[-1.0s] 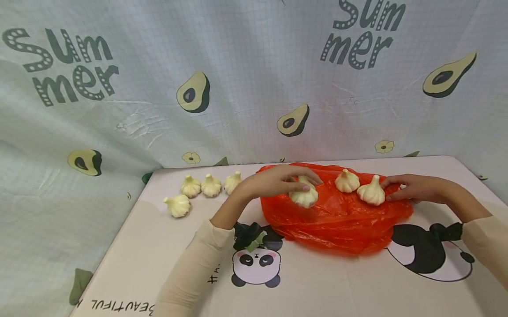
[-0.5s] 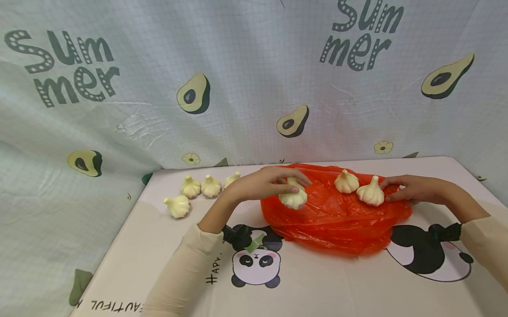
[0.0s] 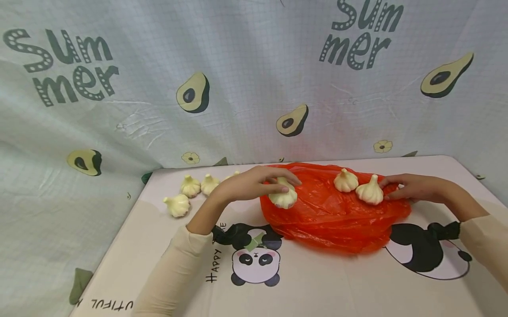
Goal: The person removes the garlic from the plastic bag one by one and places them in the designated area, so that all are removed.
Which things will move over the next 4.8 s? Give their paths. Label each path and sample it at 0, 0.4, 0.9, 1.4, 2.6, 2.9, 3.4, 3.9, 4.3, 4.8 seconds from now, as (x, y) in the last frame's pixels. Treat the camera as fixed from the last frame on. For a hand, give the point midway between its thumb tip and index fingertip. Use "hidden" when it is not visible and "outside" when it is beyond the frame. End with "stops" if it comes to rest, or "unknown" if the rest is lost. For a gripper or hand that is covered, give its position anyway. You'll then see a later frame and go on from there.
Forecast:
white garlic bulb: (283, 195) (273, 201) (251, 210) (231, 209) (204, 198) (204, 201) (204, 202) (205, 204) stops
left hand: (290, 190) (278, 196) (257, 204) (237, 203) (208, 193) (207, 195) (207, 195) (206, 200) (206, 203) (201, 201)

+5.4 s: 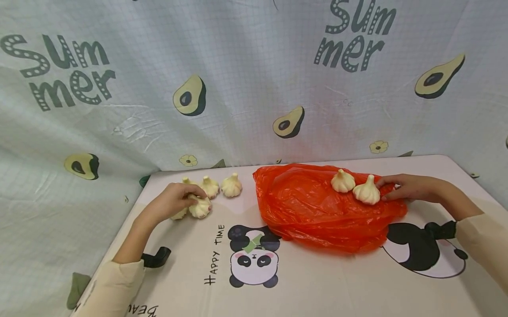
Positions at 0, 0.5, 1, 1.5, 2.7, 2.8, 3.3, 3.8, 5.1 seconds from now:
left hand: (198, 201) (212, 198) (238, 201) (266, 201) (310, 184) (313, 182) (326, 180) (335, 171) (346, 179)

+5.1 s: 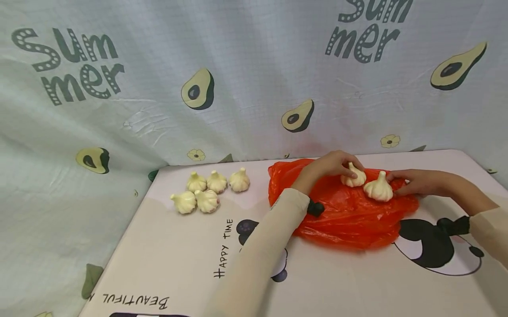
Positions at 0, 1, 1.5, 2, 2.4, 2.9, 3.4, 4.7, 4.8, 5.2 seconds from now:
white garlic bulb: (354, 176) (355, 178) (357, 177) (351, 173) (341, 176) (334, 183) (323, 194) (291, 207) (287, 208) (273, 209)
left hand: (356, 175) (359, 177) (362, 174) (357, 170) (349, 173) (344, 180) (333, 190) (297, 204) (292, 205) (278, 206)

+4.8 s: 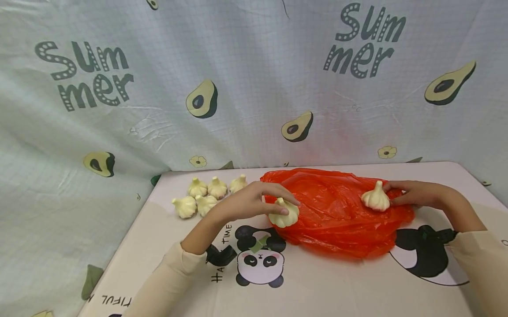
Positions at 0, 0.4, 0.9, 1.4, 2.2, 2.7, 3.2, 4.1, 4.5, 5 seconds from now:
white garlic bulb: (283, 213) (270, 214) (258, 211) (247, 211) (237, 212) (238, 212) (237, 210) (238, 205) stops
left hand: (289, 210) (275, 212) (263, 208) (252, 208) (244, 208) (245, 210) (243, 207) (243, 201) stops

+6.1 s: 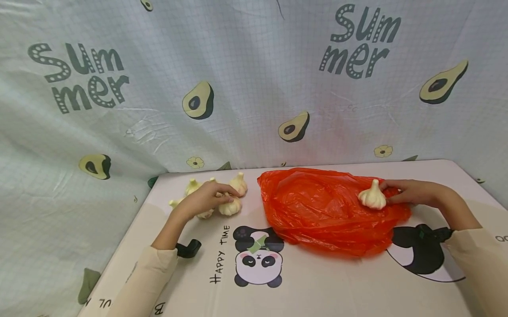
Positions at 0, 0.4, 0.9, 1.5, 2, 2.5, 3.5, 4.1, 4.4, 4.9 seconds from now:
left hand: (233, 198) (235, 193) (245, 188) (260, 188) (268, 190) (278, 190) (336, 193) (364, 195) (366, 189) (365, 190)
right hand: (377, 199) (376, 198) (376, 199) (378, 199) (383, 200) stops

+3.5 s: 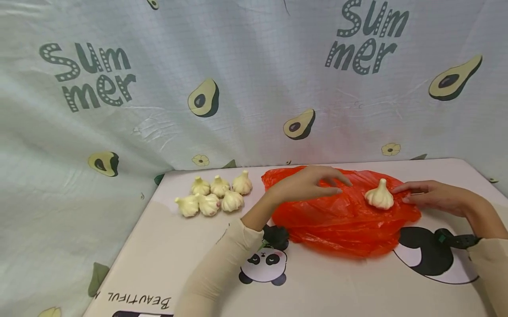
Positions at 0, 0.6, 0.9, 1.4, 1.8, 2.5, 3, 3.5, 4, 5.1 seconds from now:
white garlic bulb: (379, 196) (379, 196) (379, 196) (379, 196) (380, 196) (377, 198) (366, 190) (351, 189) (344, 197) (314, 208)
left hand: (342, 191) (370, 192) (372, 186) (372, 187) (378, 192) (383, 194) (373, 188) (359, 187) (350, 195) (317, 207)

